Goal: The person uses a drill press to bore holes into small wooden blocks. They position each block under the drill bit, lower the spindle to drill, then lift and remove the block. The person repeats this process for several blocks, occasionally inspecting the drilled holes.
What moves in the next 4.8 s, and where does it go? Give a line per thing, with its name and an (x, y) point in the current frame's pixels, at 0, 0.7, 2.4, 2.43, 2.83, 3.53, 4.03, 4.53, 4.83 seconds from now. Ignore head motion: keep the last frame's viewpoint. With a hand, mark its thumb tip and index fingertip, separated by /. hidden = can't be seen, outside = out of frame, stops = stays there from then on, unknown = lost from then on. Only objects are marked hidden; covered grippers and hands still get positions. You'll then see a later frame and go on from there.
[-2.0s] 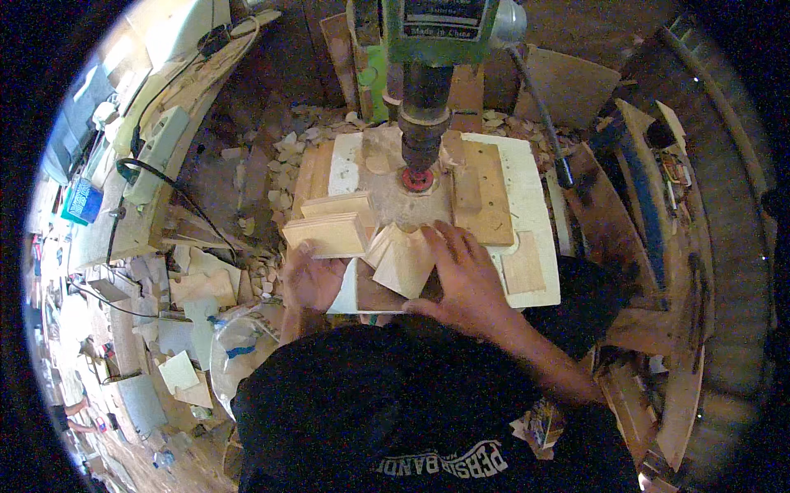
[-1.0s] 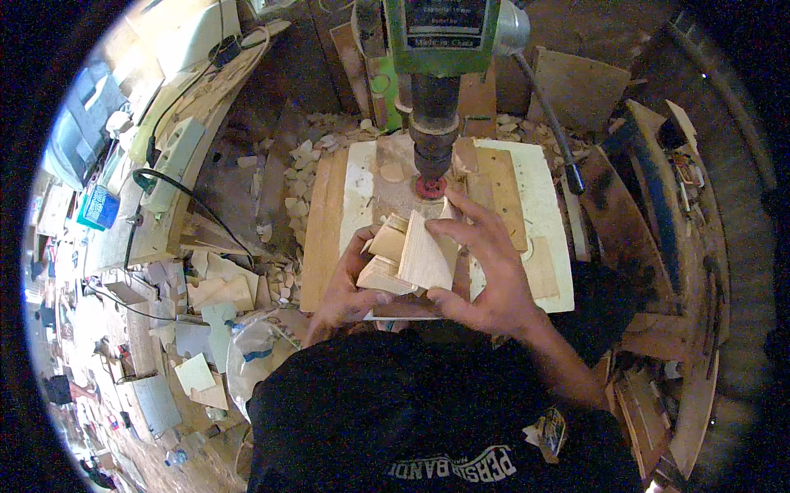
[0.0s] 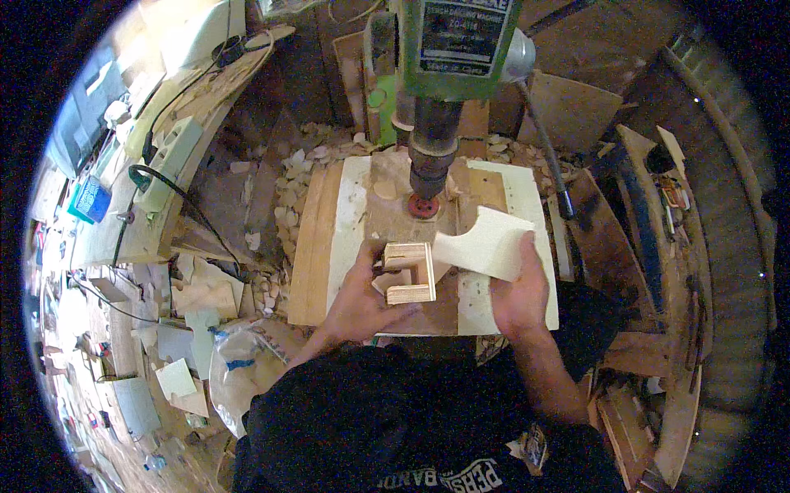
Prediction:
small open plywood box: (409, 272) (385, 267) hidden hidden hidden hidden hidden hidden hidden
notched plywood panel: (486, 245) (429, 252) (398, 257) (398, 258) (399, 259) (401, 267) stops
left hand: (421, 305)/(394, 243) (418, 287)/(386, 226) (423, 303)/(413, 260) (424, 305)/(416, 261) (425, 308)/(413, 262) (424, 320)/(413, 256) stops
right hand: (527, 231)/(502, 219) (448, 278)/(454, 263) (438, 296)/(424, 276) (438, 297)/(424, 277) (437, 299)/(426, 280) (440, 295)/(427, 288) stops

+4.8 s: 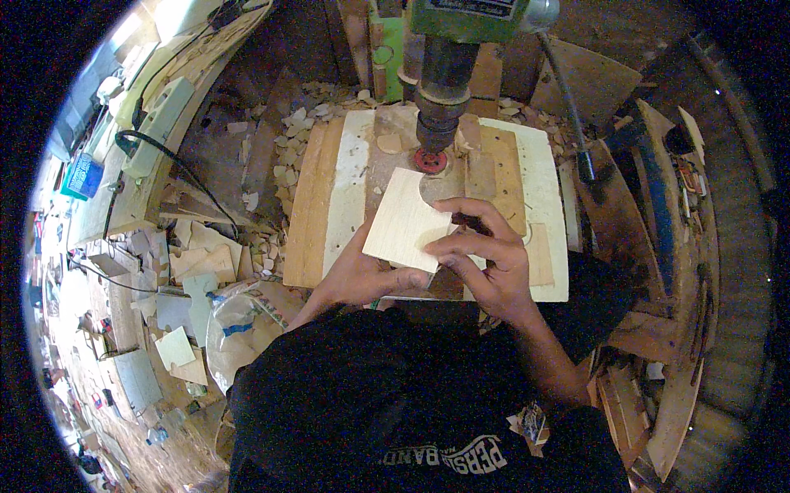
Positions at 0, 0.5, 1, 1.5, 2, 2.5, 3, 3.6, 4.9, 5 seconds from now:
small open plywood box: hidden hidden hidden hidden (421, 302) (394, 306) (369, 269) (384, 254) (369, 160) (361, 159)
notched plywood panel: (405, 224) (405, 224) (405, 224) (403, 222) (406, 241) (409, 249) (376, 201) (421, 247) (546, 260) (537, 246)
left hand: (426, 282)/(416, 214) (425, 283)/(424, 223) (425, 282)/(417, 218) (420, 279)/(414, 217) (419, 282)/(432, 228) (389, 291)/(424, 232) (363, 271)/(400, 208) (399, 278)/(400, 198) (390, 183)/(359, 133) (383, 182)/(350, 135)
right hand: (442, 254)/(432, 246) (443, 256)/(432, 246) (442, 256)/(432, 248) (442, 253)/(429, 245) (449, 281)/(418, 263) (396, 226)/(371, 242) (355, 153)/(351, 224) (443, 286)/(445, 252) (534, 269)/(560, 240) (521, 265)/(544, 236)

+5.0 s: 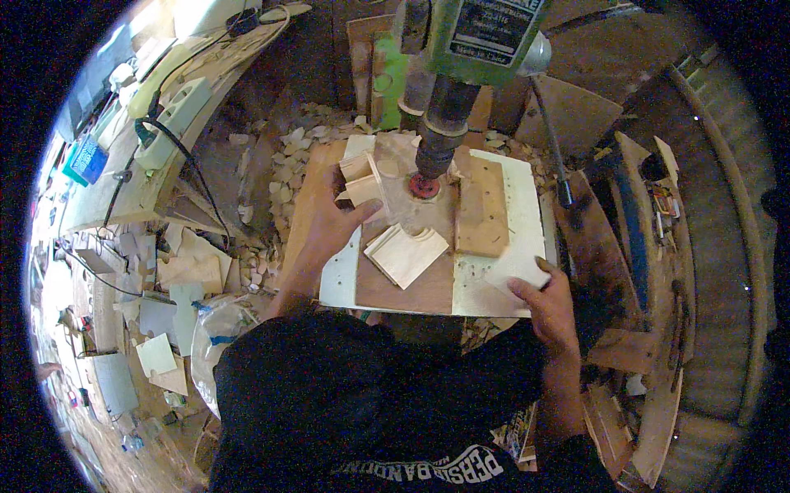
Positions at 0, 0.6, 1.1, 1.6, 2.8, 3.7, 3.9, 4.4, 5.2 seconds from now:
small open plywood box: (362, 181) (316, 209) (384, 250) (378, 243) (449, 191) (221, 209) (80, 171) (78, 207) hidden
notched plywood panel: (518, 267) (390, 261) (412, 182) (395, 180) hidden hidden hidden hidden hidden
stack of notched plywood panels: (405, 255) (405, 278) (410, 187) (393, 185) (241, 465) hidden hidden hidden hidden
left hand: (381, 204)/(353, 157) (325, 218)/(303, 191) (363, 265)/(384, 208) (380, 261)/(379, 210) (249, 479)/(258, 483) (221, 231)/(191, 188) (89, 164)/(77, 175) (96, 196)/(76, 213) (281, 313)/(268, 311)
right hand: (504, 284)/(524, 259) (399, 280)/(417, 233) (402, 210)/(418, 187) (403, 225)/(433, 184) (453, 214)/(469, 197) (290, 267)/(294, 191) (350, 249)/(345, 198) (478, 207)/(469, 185) unknown

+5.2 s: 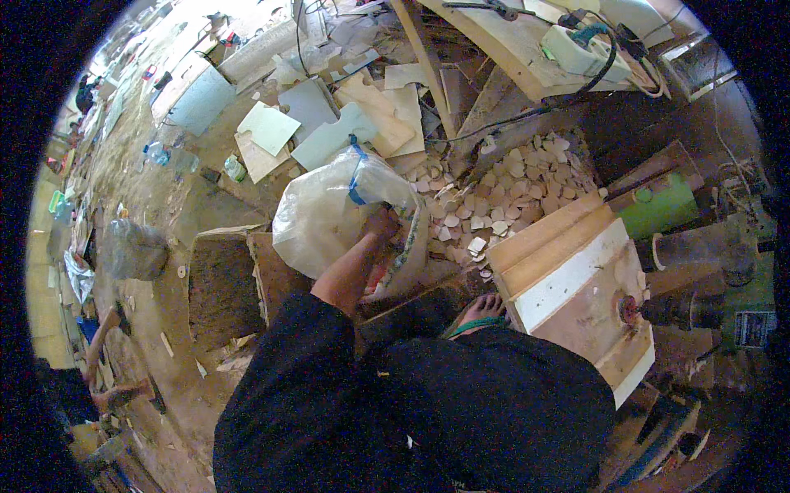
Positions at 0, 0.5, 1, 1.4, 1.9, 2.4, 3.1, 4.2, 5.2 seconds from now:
stack of plain plywood squares: hidden hidden (394, 188) (611, 324) (599, 317) (616, 331) (609, 323) (593, 308) (582, 359)
drill press feed handle: hidden hidden hidden (694, 379) (692, 373) (690, 367) (691, 368) (689, 362) (700, 378)
left hand: (401, 224)/(391, 210) (399, 249)/(388, 242) (373, 217)/(375, 192) (576, 308)/(602, 289) (552, 296)/(598, 278) (586, 309)/(613, 288) (562, 315)/(599, 305) (569, 290)/(596, 277) (606, 298)/(594, 291)

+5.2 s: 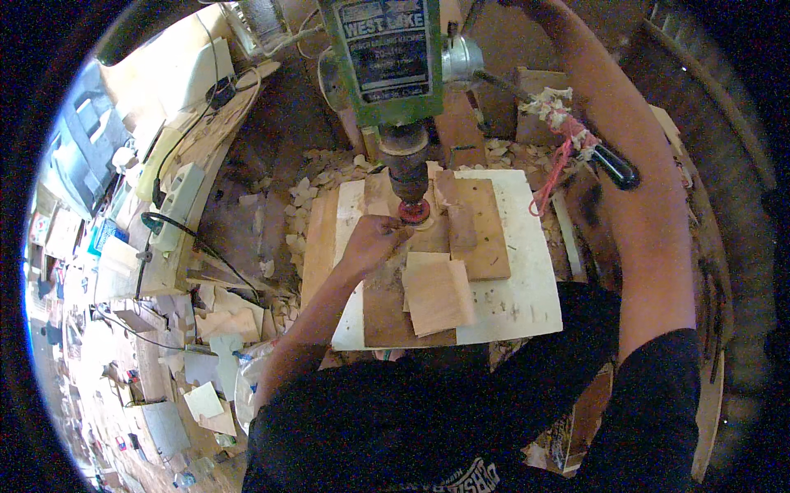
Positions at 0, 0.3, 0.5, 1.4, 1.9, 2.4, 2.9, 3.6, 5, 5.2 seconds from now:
small wood chip: hidden hidden hidden hidden hidden hidden (393, 232) (420, 231) stops
drill press feed handle: (558, 118) (557, 117) (558, 116) (553, 131) (551, 138) (565, 131) (564, 114) stops
left hand: (407, 232)/(400, 239) (406, 234)/(398, 240) (390, 239)/(383, 240) (363, 235)/(360, 219) (389, 172)/(395, 165) (409, 159)/(412, 151) (384, 225)/(378, 218) (406, 239)/(395, 226) (419, 237)/(405, 211) (413, 236)/(400, 211)

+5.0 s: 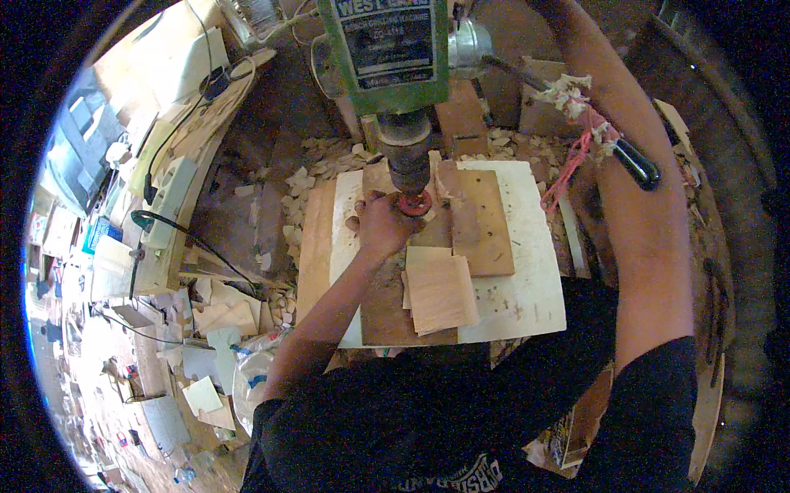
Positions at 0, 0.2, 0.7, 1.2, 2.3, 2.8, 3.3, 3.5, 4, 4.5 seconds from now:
stack of plain plywood squares: (439, 291) (439, 291) (439, 291) (438, 290) (394, 279) (383, 273) (381, 275) (390, 275) (385, 260) (421, 284)
left hand: (419, 229)/(404, 202) (413, 229)/(399, 202) (401, 230)/(391, 209) (437, 305)/(398, 271) (373, 301)/(385, 266) (401, 292)/(370, 253) (406, 297)/(375, 262) (408, 297)/(380, 258) (381, 282)/(377, 241) (398, 299)/(409, 254)

